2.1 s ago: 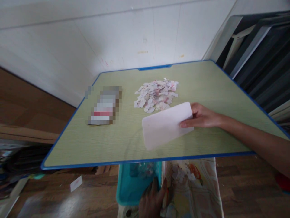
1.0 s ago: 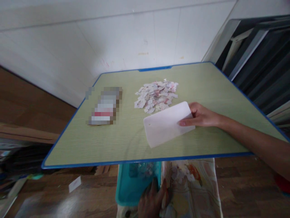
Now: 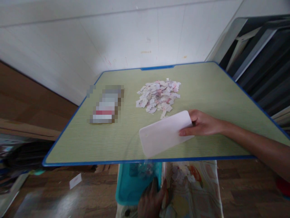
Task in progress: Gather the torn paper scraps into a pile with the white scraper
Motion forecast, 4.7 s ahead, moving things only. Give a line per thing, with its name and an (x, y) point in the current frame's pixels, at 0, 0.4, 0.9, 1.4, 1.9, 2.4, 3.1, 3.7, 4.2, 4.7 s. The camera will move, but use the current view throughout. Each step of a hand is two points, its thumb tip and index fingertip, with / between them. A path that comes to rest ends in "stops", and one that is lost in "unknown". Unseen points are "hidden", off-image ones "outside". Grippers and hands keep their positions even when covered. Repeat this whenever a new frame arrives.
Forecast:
white plastic scraper: (166, 133) (173, 114) (193, 91) (190, 99) (187, 99) (189, 101) (187, 109) (192, 111) (191, 126) (185, 108)
torn paper scrap: hidden hidden (182, 131) (182, 131) (182, 131) (182, 131) (182, 131) (186, 137) (191, 158) (191, 158)
left hand: (156, 201)/(165, 180) (156, 209)/(165, 180) (153, 196)/(165, 179) (154, 195)/(165, 179) (154, 196)/(164, 179) (154, 198)/(164, 179) (155, 200)/(165, 179) (158, 208)/(165, 179) (153, 198)/(166, 179) (154, 202)/(165, 180)
right hand: (182, 136)/(180, 136) (186, 115)/(183, 116) (201, 87)/(197, 89) (197, 92)/(192, 93) (195, 93)/(191, 93) (195, 93)/(190, 93) (195, 102)/(186, 100) (198, 101)/(191, 101) (196, 112)/(192, 114) (193, 100)/(188, 101)

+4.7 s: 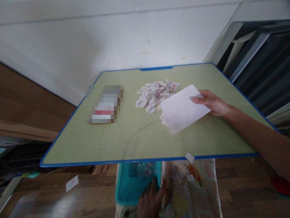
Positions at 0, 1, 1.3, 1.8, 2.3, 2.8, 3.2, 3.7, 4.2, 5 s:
white plastic scraper: (184, 108) (182, 103) (183, 101) (185, 106) (185, 110) (186, 125) (182, 102) (184, 103) (183, 101) (189, 101)
torn paper scrap: hidden hidden (166, 123) (169, 127) (178, 140) hidden hidden hidden hidden hidden
left hand: (153, 202)/(164, 180) (158, 209)/(164, 179) (159, 214)/(164, 179) (159, 217)/(164, 179) outside/(164, 179) (156, 201)/(165, 179) outside/(164, 179) outside/(164, 180) outside/(164, 179) (154, 202)/(164, 179)
right hand: (192, 100)/(186, 101) (191, 96)/(187, 98) (192, 94)/(188, 97) (192, 97)/(188, 98) (192, 100)/(186, 100) (192, 112)/(185, 113) (190, 94)/(186, 97) (192, 94)/(189, 97) (191, 94)/(188, 96) (198, 94)/(196, 96)

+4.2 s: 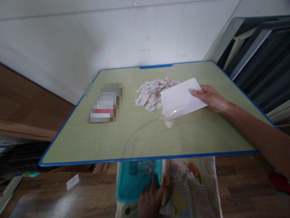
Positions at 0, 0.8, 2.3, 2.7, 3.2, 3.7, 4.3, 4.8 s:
white plastic scraper: (183, 99) (189, 99) (182, 117) (182, 123) (181, 105) (181, 103) (182, 96) (184, 94)
torn paper scrap: (169, 124) (169, 124) (177, 153) (179, 159) hidden hidden hidden hidden
torn paper scrap: hidden (163, 117) (163, 117) (163, 117) (163, 117) (163, 117) (163, 117) (167, 125)
left hand: outside/(164, 177) (154, 199)/(164, 177) (160, 217)/(164, 177) (158, 215)/(164, 178) (158, 215)/(163, 178) (155, 206)/(164, 178) (157, 216)/(164, 177) (157, 210)/(164, 177)
right hand: (191, 92)/(188, 94) (198, 92)/(196, 94) (190, 106)/(182, 105) (190, 112)/(183, 114) (191, 97)/(186, 99) (190, 95)/(186, 96) (191, 91)/(187, 92) (193, 89)/(190, 89)

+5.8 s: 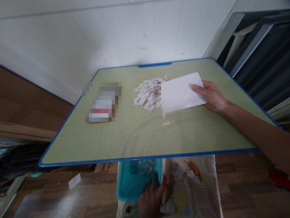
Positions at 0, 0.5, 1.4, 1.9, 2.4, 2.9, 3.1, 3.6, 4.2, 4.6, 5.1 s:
white plastic scraper: (183, 93) (183, 94) (183, 94) (183, 102) (182, 98) (182, 95) (182, 98) (184, 111) (184, 118) (186, 122) (188, 119)
torn paper scrap: (167, 124) (167, 124) (167, 124) (169, 129) (171, 133) (171, 133) (171, 133) (180, 145) (184, 150) (186, 153) (190, 153)
left hand: (159, 208)/(165, 176) (163, 216)/(164, 175) (159, 210)/(164, 176) (161, 210)/(164, 176) (159, 212)/(165, 176) (157, 210)/(165, 175) (158, 210)/(164, 175) (158, 212)/(164, 175) (157, 209)/(164, 176) (157, 211)/(164, 175) (157, 211)/(164, 175)
right hand: (192, 87)/(188, 88) (191, 87)/(188, 88) (192, 87)/(188, 87) (191, 92)/(188, 94) (190, 91)/(188, 93) (191, 88)/(188, 89) (190, 90)/(188, 92) (191, 100)/(185, 101) (191, 104)/(184, 106) (192, 108)/(187, 112) (193, 105)/(189, 109)

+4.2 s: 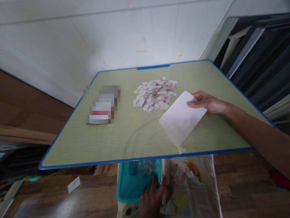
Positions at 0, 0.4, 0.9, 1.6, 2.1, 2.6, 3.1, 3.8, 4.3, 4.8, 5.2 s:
white plastic scraper: (183, 119) (184, 123) (186, 120) (184, 93) (184, 94) (186, 92) (184, 96) (183, 101) (182, 105) (182, 114) (184, 124)
torn paper scrap: (182, 151) (184, 153) (188, 153) hidden hidden hidden hidden hidden hidden hidden hidden
torn paper scrap: hidden hidden hidden hidden hidden (167, 126) (167, 126) (167, 126) (169, 133) (173, 142) (179, 152)
left hand: (158, 211)/(164, 177) (157, 213)/(164, 177) (158, 213)/(164, 177) (156, 195)/(165, 177) (152, 191)/(165, 176) (152, 191)/(165, 176) (154, 191)/(165, 176) (153, 194)/(165, 176) (158, 197)/(164, 176) (157, 197)/(165, 176) (160, 205)/(165, 176)
right hand: (189, 106)/(182, 107) (190, 110)/(186, 113) (191, 106)/(187, 110) (193, 86)/(189, 88) (192, 87)/(189, 89) (193, 86)/(190, 88) (192, 89)/(190, 90) (190, 93)/(188, 95) (188, 97)/(185, 99) (188, 104)/(183, 104) (189, 110)/(187, 114)

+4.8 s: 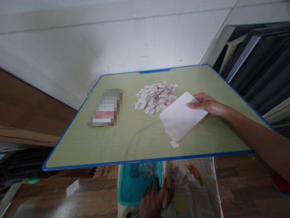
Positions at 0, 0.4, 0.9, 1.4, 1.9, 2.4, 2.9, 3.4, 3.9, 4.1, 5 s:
white plastic scraper: (183, 116) (185, 126) (183, 122) (187, 126) (187, 95) (186, 84) (190, 90) (182, 112) (184, 111) (184, 113) (186, 121)
torn paper scrap: (174, 144) (180, 154) (183, 154) (187, 161) hidden hidden hidden hidden hidden hidden hidden
torn paper scrap: (167, 131) (167, 131) (167, 131) (167, 131) (167, 131) (167, 131) (167, 131) (172, 138) (175, 141) (175, 141) (181, 158)
left hand: (158, 201)/(165, 179) (161, 210)/(165, 179) (158, 203)/(166, 179) (157, 204)/(166, 180) (158, 209)/(165, 179) (153, 194)/(166, 179) (157, 192)/(165, 178) (156, 192)/(165, 178) (154, 193)/(165, 178) stops
right hand: (189, 107)/(183, 107) (190, 113)/(187, 116) (189, 110)/(184, 113) (191, 112)/(187, 114) (196, 88)/(190, 92) (193, 90)/(191, 85) (196, 94)/(194, 88) (191, 110)/(184, 103) (192, 108)/(184, 101) (192, 110)/(183, 103) (195, 116)/(184, 109)

